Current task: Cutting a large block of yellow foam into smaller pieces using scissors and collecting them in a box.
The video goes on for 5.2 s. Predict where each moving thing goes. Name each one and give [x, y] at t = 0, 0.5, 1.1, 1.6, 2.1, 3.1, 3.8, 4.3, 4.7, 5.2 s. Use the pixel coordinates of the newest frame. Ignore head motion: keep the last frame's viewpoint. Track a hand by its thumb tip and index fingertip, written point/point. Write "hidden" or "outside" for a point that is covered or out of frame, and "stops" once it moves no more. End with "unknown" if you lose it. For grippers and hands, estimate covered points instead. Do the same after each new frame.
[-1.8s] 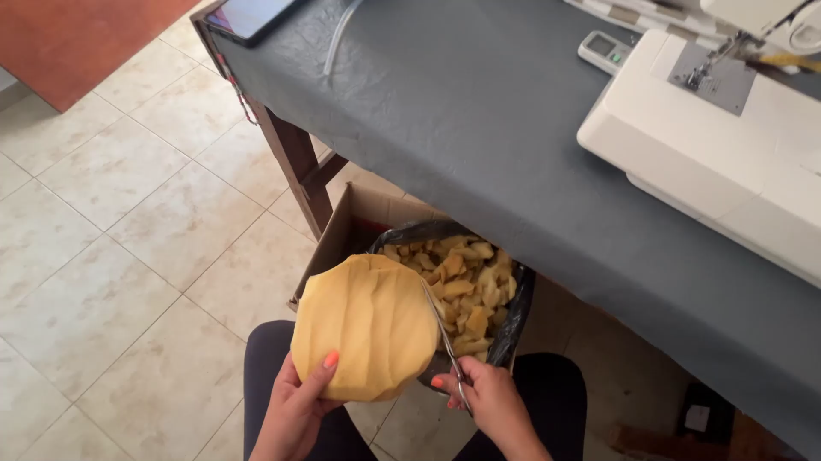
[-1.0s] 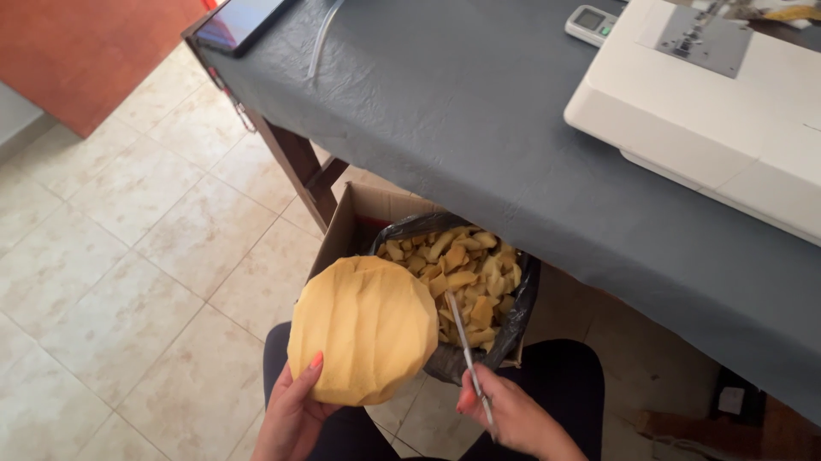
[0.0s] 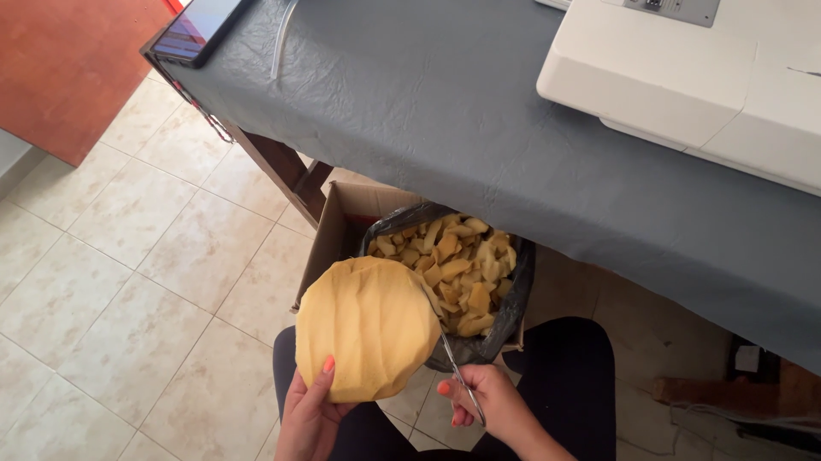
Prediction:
large yellow foam block: [367, 329] [368, 337] [369, 334] [382, 346] [379, 347] [384, 343] [392, 358] [390, 359] [400, 365] [398, 356]
metal scissors: [450, 356] [450, 347] [483, 335] [466, 345] [471, 344] [471, 350] [472, 358] [487, 345] [478, 353] [482, 339]
left hand: [328, 364]/[330, 337] [336, 373]/[337, 351] [330, 366]/[331, 341] [346, 374]/[352, 352] [338, 367]/[347, 350] [344, 368]/[352, 349] [356, 376]/[362, 360] [351, 375]/[358, 362] [366, 386]/[374, 363] [361, 372]/[369, 353]
right hand: [437, 381]/[442, 401] [433, 369]/[458, 390] [466, 375]/[505, 373] [449, 378]/[494, 380] [458, 367]/[482, 392] [457, 374]/[475, 396] [456, 382]/[490, 402] [476, 382]/[515, 387] [457, 386]/[506, 378] [467, 361]/[501, 388]

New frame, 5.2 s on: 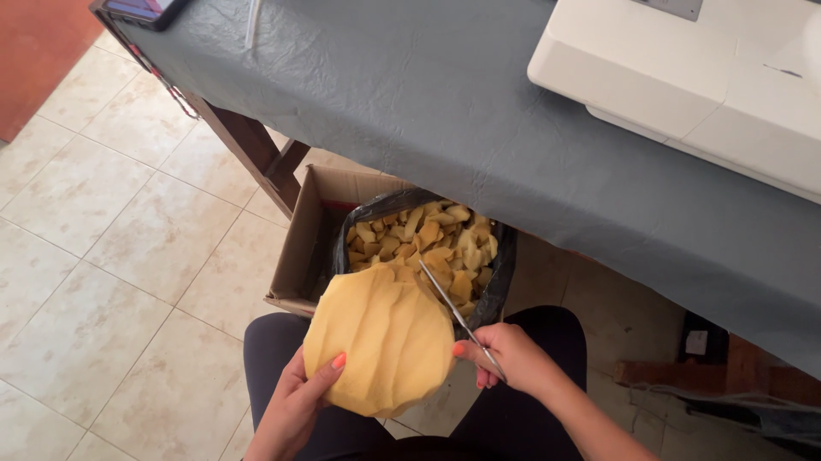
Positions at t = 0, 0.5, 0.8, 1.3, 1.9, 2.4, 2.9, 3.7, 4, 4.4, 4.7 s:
large yellow foam block: [378, 342] [379, 365] [381, 351] [374, 351] [396, 356] [391, 369] [396, 368] [387, 347] [365, 353] [373, 355] [369, 350]
metal scissors: [463, 324] [461, 341] [458, 334] [477, 329] [470, 326] [489, 314] [470, 315] [477, 295] [477, 320] [462, 344] [469, 353]
left hand: [341, 359]/[348, 340] [332, 373]/[347, 340] [342, 358]/[354, 330] [332, 350]/[344, 326] [358, 344]/[372, 323] [346, 345]/[364, 295] [362, 346]/[382, 296] [336, 341]/[346, 297] [327, 360]/[331, 308] [345, 357]/[340, 317] [339, 350]/[333, 312]
right hand: [449, 346]/[481, 372] [457, 385]/[486, 369] [443, 364]/[474, 374] [466, 361]/[501, 361] [459, 355]/[498, 366] [486, 345]/[512, 353] [459, 344]/[500, 347] [458, 333]/[452, 316] [465, 366]/[477, 347] [447, 372]/[456, 371] [452, 364]/[477, 390]

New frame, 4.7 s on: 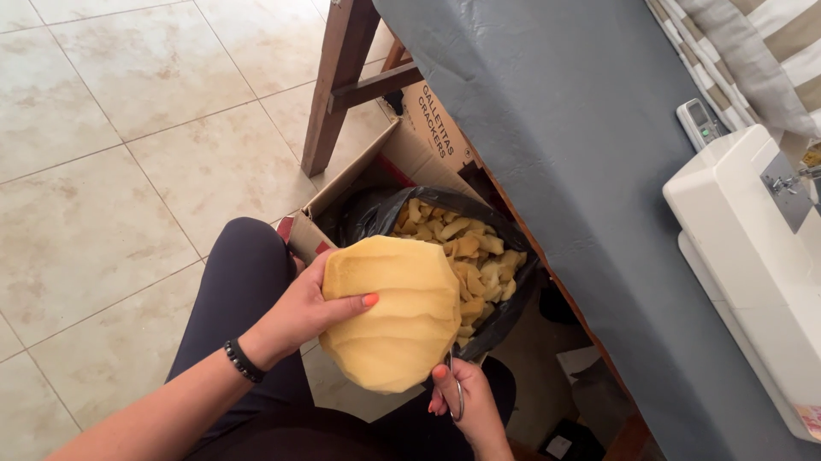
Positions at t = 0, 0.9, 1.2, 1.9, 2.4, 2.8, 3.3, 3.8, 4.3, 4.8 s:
large yellow foam block: [390, 314] [390, 327] [387, 325] [382, 339] [390, 340] [396, 333] [401, 344] [402, 340] [405, 350] [413, 343]
metal scissors: [452, 364] [452, 362] [450, 360] [453, 350] [466, 353] [466, 341] [475, 351] [473, 345] [482, 354] [479, 339]
left hand: [371, 299]/[366, 259] [378, 313]/[376, 274] [374, 307]/[371, 268] [375, 323]/[381, 276] [382, 324]/[398, 281] [393, 315]/[399, 268] [405, 324]/[421, 283] [411, 310]/[420, 270] [424, 329]/[433, 297] [431, 322]/[423, 278]
right hand: [435, 365]/[437, 398] [430, 376]/[434, 407] [439, 374]/[437, 415] [442, 371]/[448, 407] [444, 382]/[478, 381] [450, 366]/[468, 395] [452, 377]/[486, 375] [458, 371]/[483, 395] [462, 385]/[500, 379] [465, 369]/[488, 390]

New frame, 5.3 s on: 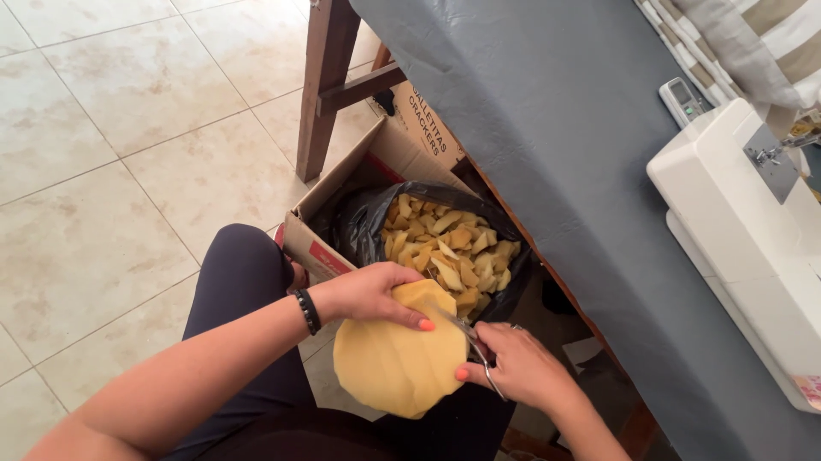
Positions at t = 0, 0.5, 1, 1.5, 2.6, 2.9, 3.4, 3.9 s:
large yellow foam block: [399, 350] [397, 346] [382, 327] [392, 340] [389, 334] [374, 330] [409, 323] [372, 292]
metal scissors: [473, 339] [471, 337] [485, 339] [464, 334] [464, 317] [490, 319] [513, 342] [433, 354]
left hand: [430, 326]/[430, 310] [432, 323]/[420, 299] [418, 311]/[424, 294] [433, 307]/[435, 305] [436, 297]/[428, 296] [410, 320]/[418, 296] [375, 307]/[384, 247] [346, 268]/[346, 252]
right hand: [451, 374]/[492, 360] [456, 365]/[489, 385] [462, 368]/[502, 367] [447, 363]/[476, 374] [446, 344]/[482, 356] [470, 351]/[480, 349] [462, 348]/[456, 348] [427, 343]/[411, 375]

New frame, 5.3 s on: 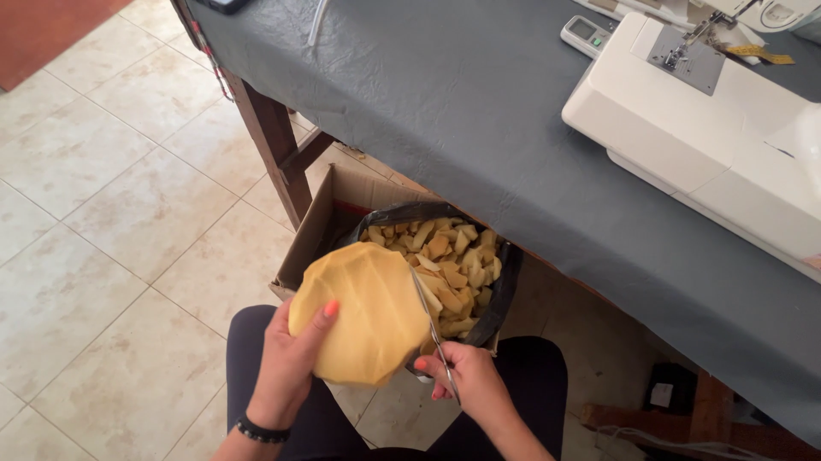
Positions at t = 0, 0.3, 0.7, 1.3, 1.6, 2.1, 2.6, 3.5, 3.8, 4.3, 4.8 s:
large yellow foam block: [359, 314] [337, 315] [305, 351] [393, 367] [395, 380] [392, 382] [365, 365] [378, 355] [373, 355] [387, 361] [380, 358]
metal scissors: [436, 337] [432, 328] [443, 296] [375, 278] [399, 267] [477, 313] [506, 328] [468, 340] [474, 325] [466, 331] [475, 325]
black plastic bag of foam scraps: [437, 266] [437, 266] [437, 266] [425, 284] [417, 283] [419, 279] [426, 264] stops
left hand: [331, 306]/[327, 296] [315, 303]/[307, 298] [269, 351]/[265, 317] [392, 383]/[393, 358] [388, 404]/[395, 363] [383, 402]/[390, 358] [348, 372]/[353, 323] [359, 321]/[368, 294] [352, 320]/[358, 296] [368, 321]/[375, 301] [359, 318]/[371, 299]
right hand: [418, 359]/[429, 379] [423, 348]/[434, 383] [452, 335]/[454, 285] [413, 287]/[392, 263] [412, 292]/[414, 268] [510, 337]/[513, 323] [492, 360]/[497, 331] [459, 366]/[491, 377] [467, 369]/[505, 351] [460, 365]/[499, 352] [473, 355]/[504, 359]

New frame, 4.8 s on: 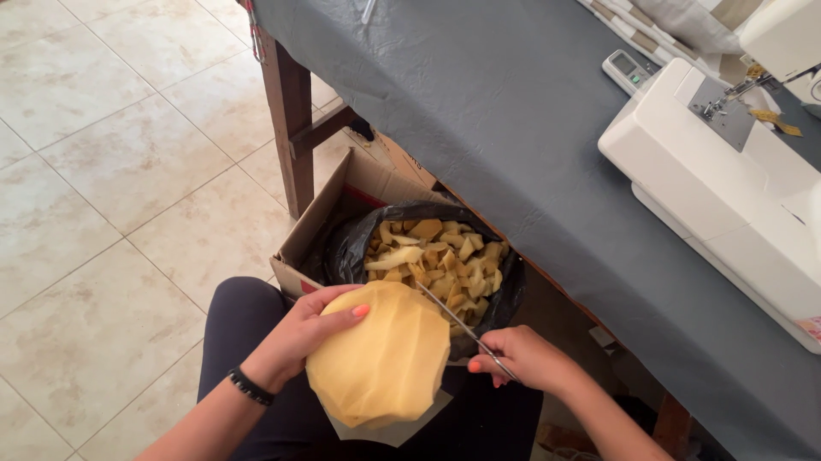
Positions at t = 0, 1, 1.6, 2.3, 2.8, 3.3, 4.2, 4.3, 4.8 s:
large yellow foam block: [377, 353] [388, 348] [387, 351] [392, 359] [378, 350] [394, 361] [398, 369] [398, 365] [386, 364]
metal scissors: [471, 334] [469, 348] [464, 351] [469, 345] [472, 340] [465, 333] [463, 339] [465, 335] [476, 346]
left hand: [364, 310]/[375, 292] [369, 325]/[375, 294] [372, 311]/[381, 289] [384, 314]/[401, 285] [378, 307]/[391, 285] [398, 317]/[407, 295] [405, 338]/[416, 308] [404, 332]/[416, 304] [401, 327]/[412, 303]
right hand: [465, 364]/[495, 373] [457, 392]/[489, 370] [452, 380]/[481, 393] [466, 369]/[487, 380] [466, 369]/[490, 382] [450, 371]/[493, 359] [458, 387]/[492, 359] [458, 378]/[492, 361] [476, 377]/[496, 387]

